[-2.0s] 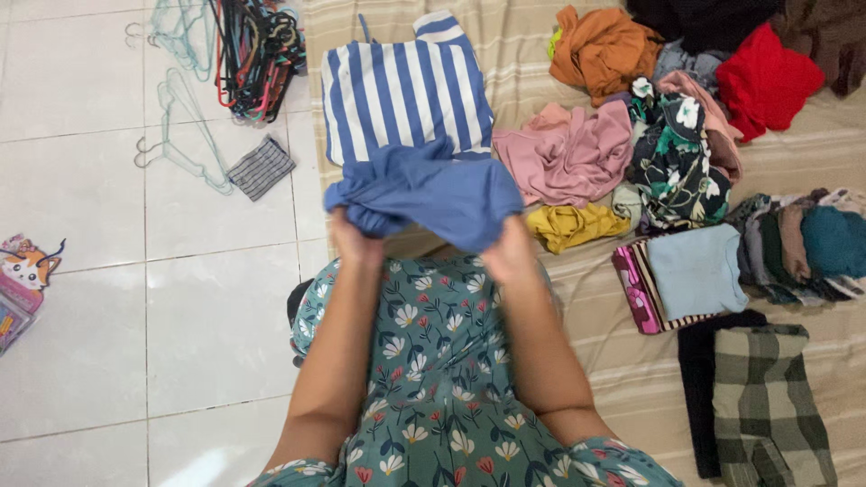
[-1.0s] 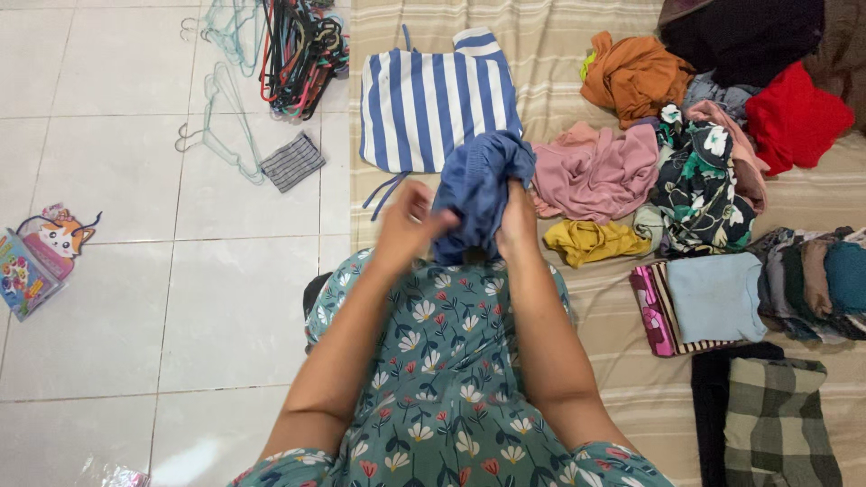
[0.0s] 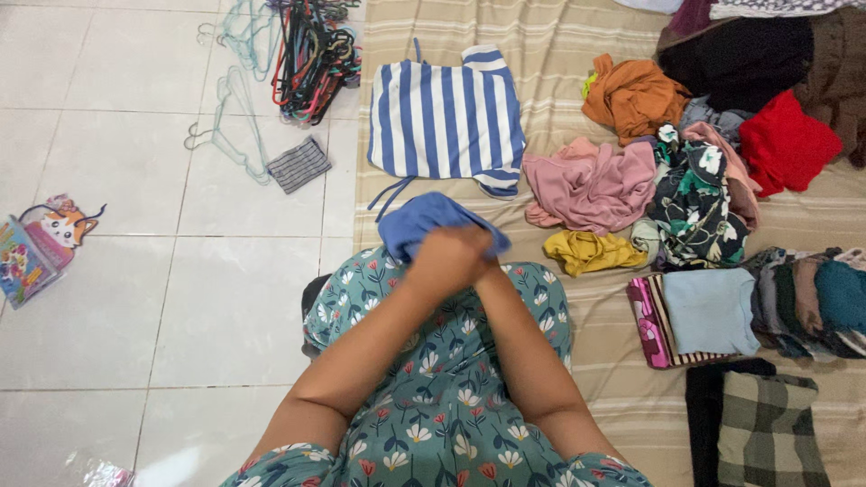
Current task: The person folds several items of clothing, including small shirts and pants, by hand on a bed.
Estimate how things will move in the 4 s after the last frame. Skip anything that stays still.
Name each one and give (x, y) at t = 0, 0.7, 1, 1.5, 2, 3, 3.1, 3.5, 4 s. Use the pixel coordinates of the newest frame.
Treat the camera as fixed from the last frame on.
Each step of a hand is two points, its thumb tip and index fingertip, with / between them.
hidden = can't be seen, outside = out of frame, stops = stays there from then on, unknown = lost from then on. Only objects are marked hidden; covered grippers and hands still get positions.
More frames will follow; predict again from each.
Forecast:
small blue pants: (430, 221) (483, 222) (481, 207) (480, 227) (471, 234) (458, 210) (464, 214) (456, 256) (469, 205)
left hand: (481, 252)/(480, 233) (487, 284)/(499, 261) (462, 237)/(474, 216) (466, 252)/(471, 223) (478, 265)/(481, 243) (360, 180)/(367, 182) (368, 183)/(379, 192) (444, 238)/(444, 242) (407, 180)/(403, 171)
right hand: (442, 226)/(446, 213) (477, 205)/(468, 194) (481, 198)/(474, 185) (469, 206)/(465, 195) (450, 221)/(446, 210) (604, 203)/(617, 197) (650, 199)/(672, 194) (456, 227)/(437, 190) (524, 191)/(548, 173)

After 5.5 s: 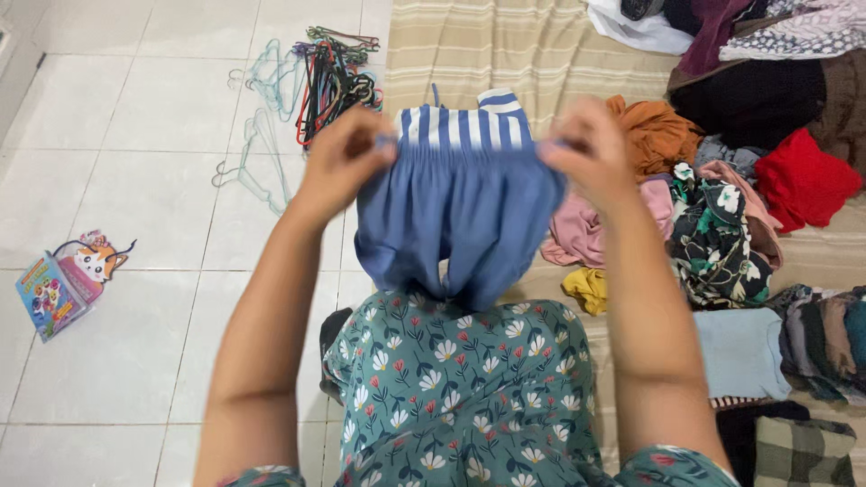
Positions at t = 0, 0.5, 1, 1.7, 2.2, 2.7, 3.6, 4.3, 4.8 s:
small blue pants: (457, 216) (450, 230) (450, 247) (471, 114) (522, 139) (558, 174) (387, 159) (450, 214) (453, 204)
left hand: (393, 159)/(386, 144) (437, 158)/(429, 144) (451, 178)/(421, 149) (410, 211)/(403, 194) (462, 188)/(482, 178) (469, 187)/(473, 187) (314, 116)/(313, 113) (347, 231)/(336, 228) (361, 235)/(355, 240)
right hand: (541, 159)/(558, 137) (446, 162)/(457, 153) (432, 171)/(438, 149) (544, 14)/(548, 26) (595, 25)/(587, 8) (676, 61)/(684, 44) (468, 146)/(488, 116) (556, 211)/(563, 205) (558, 212)/(569, 211)

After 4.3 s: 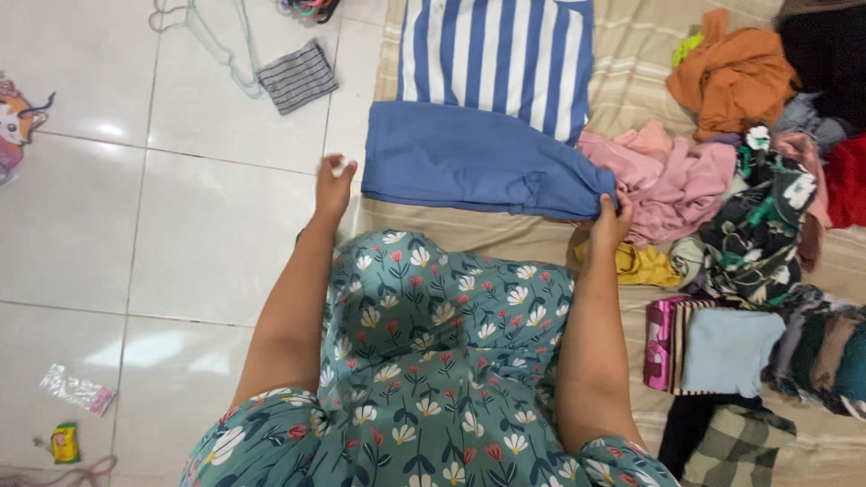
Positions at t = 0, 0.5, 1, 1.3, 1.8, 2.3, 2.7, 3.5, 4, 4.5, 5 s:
small blue pants: (480, 160) (488, 158) (494, 160) (486, 151) (481, 154) (478, 155) (474, 152) (485, 177) (473, 170) (494, 177) (487, 183)
left hand: (357, 162)/(344, 155) (372, 173)/(364, 177) (371, 170)/(364, 170) (486, 191)/(475, 181) (513, 195)/(511, 191) (528, 194)/(538, 176) (509, 195)/(524, 181) (488, 205)/(477, 153) (384, 184)/(347, 141) (513, 153)/(529, 125) (515, 145)/(516, 137)
right hand: (605, 192)/(614, 186) (607, 196)/(620, 200) (614, 200)/(630, 197) (550, 208)/(555, 198) (539, 203)/(539, 195) (542, 199)/(542, 189) (541, 205)/(543, 196) (520, 203)/(549, 168) (552, 198)/(581, 175) (528, 217)/(523, 213) (518, 217)/(520, 212)

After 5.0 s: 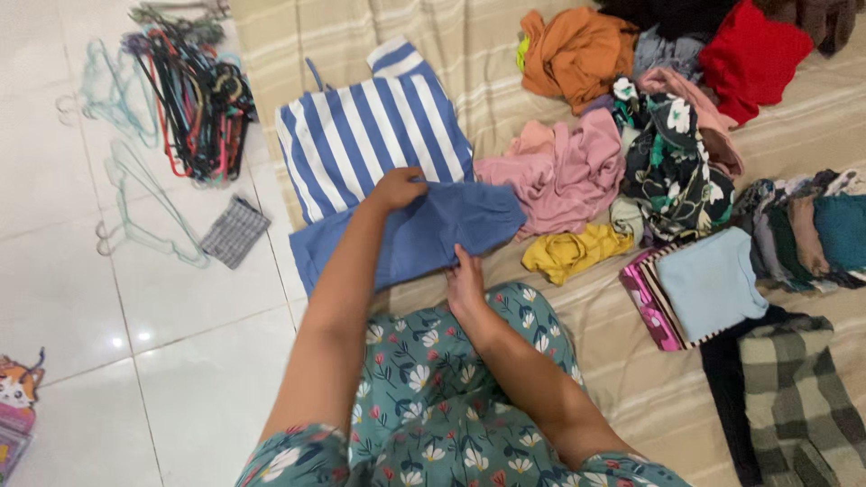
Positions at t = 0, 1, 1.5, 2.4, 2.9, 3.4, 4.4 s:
small blue pants: (419, 231) (421, 198) (417, 203) (417, 258) (409, 208) (416, 204) (521, 234)
left hand: (420, 191)/(418, 183) (377, 247)/(371, 225) (385, 262)/(383, 248) (392, 312)/(391, 298) (382, 200)/(366, 193) (393, 201)/(374, 192) (320, 207)/(316, 204)
right hand: (459, 246)/(461, 239) (464, 202)/(466, 188) (465, 242)/(454, 229) (476, 297)/(468, 272) (435, 191)/(449, 169) (439, 199)/(455, 185) (462, 211)/(455, 192)

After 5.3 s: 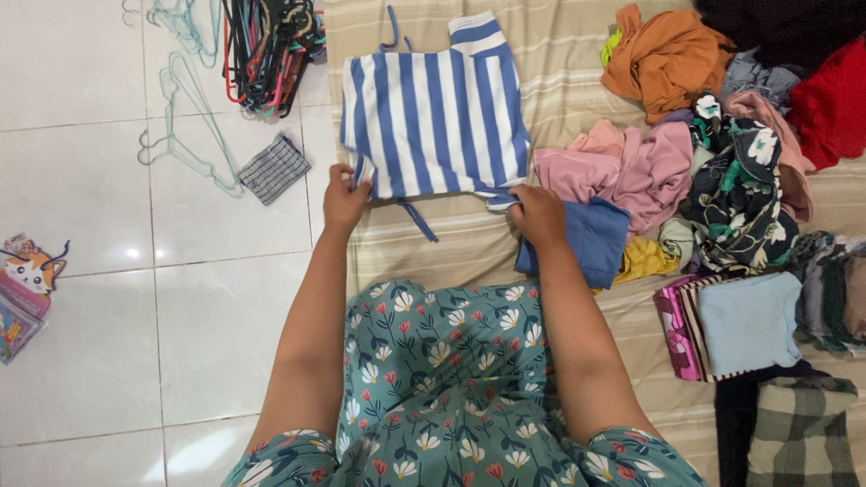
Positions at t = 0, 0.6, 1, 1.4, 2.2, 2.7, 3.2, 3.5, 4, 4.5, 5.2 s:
blue and white striped shirt: (434, 122) (433, 125) (430, 127) (430, 123) (436, 124) (448, 199) (444, 206) (443, 205) (426, 178) (415, 53) (418, 183)
left hand: (368, 179)/(360, 173) (415, 209)/(406, 197) (491, 211)/(482, 198) (482, 218)/(477, 207) (367, 206)/(369, 191) (341, 197)/(344, 199) (364, 242)/(340, 235) (356, 239)/(336, 233) (267, 112)/(234, 101) (254, 85)/(217, 70) (343, 248)/(323, 233)
right hand: (515, 205)/(513, 191) (516, 208)/(519, 198) (513, 214)/(518, 207) (514, 212)/(516, 206) (523, 182)/(515, 174) (545, 175)/(533, 178) (523, 229)/(533, 212) (530, 227)/(543, 215) (595, 104)/(596, 90) (603, 48)/(596, 31) (511, 218)/(508, 213)

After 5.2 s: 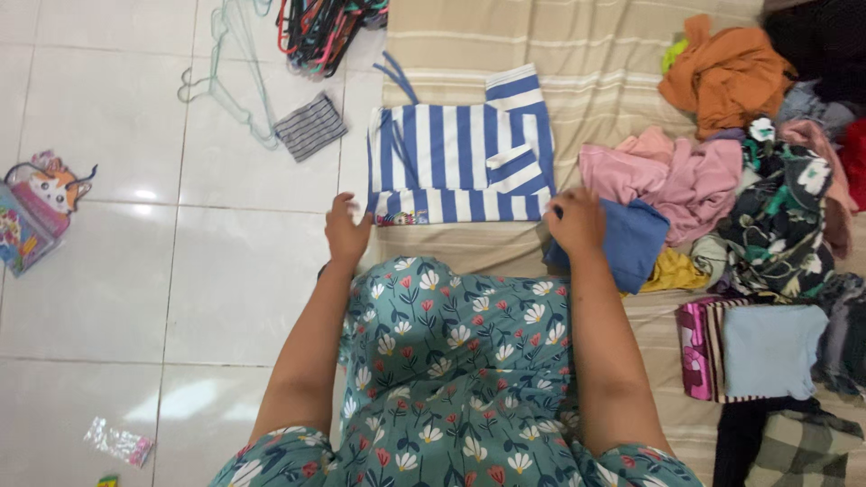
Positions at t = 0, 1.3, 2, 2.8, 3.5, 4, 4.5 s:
blue and white striped shirt: (460, 162) (466, 163) (463, 174) (466, 178) stops
left hand: (373, 217)/(355, 198) (380, 190)/(387, 179) (393, 126)/(394, 116) (384, 178)/(387, 166) (447, 169)/(444, 134) (376, 182)/(371, 180) (359, 226)/(346, 214)
right hand: (547, 213)/(544, 209) (492, 200)/(515, 163) (519, 117)/(518, 83) (541, 197)/(537, 187) (505, 164)/(519, 133) (544, 165)/(565, 135) (635, 238)/(660, 234)

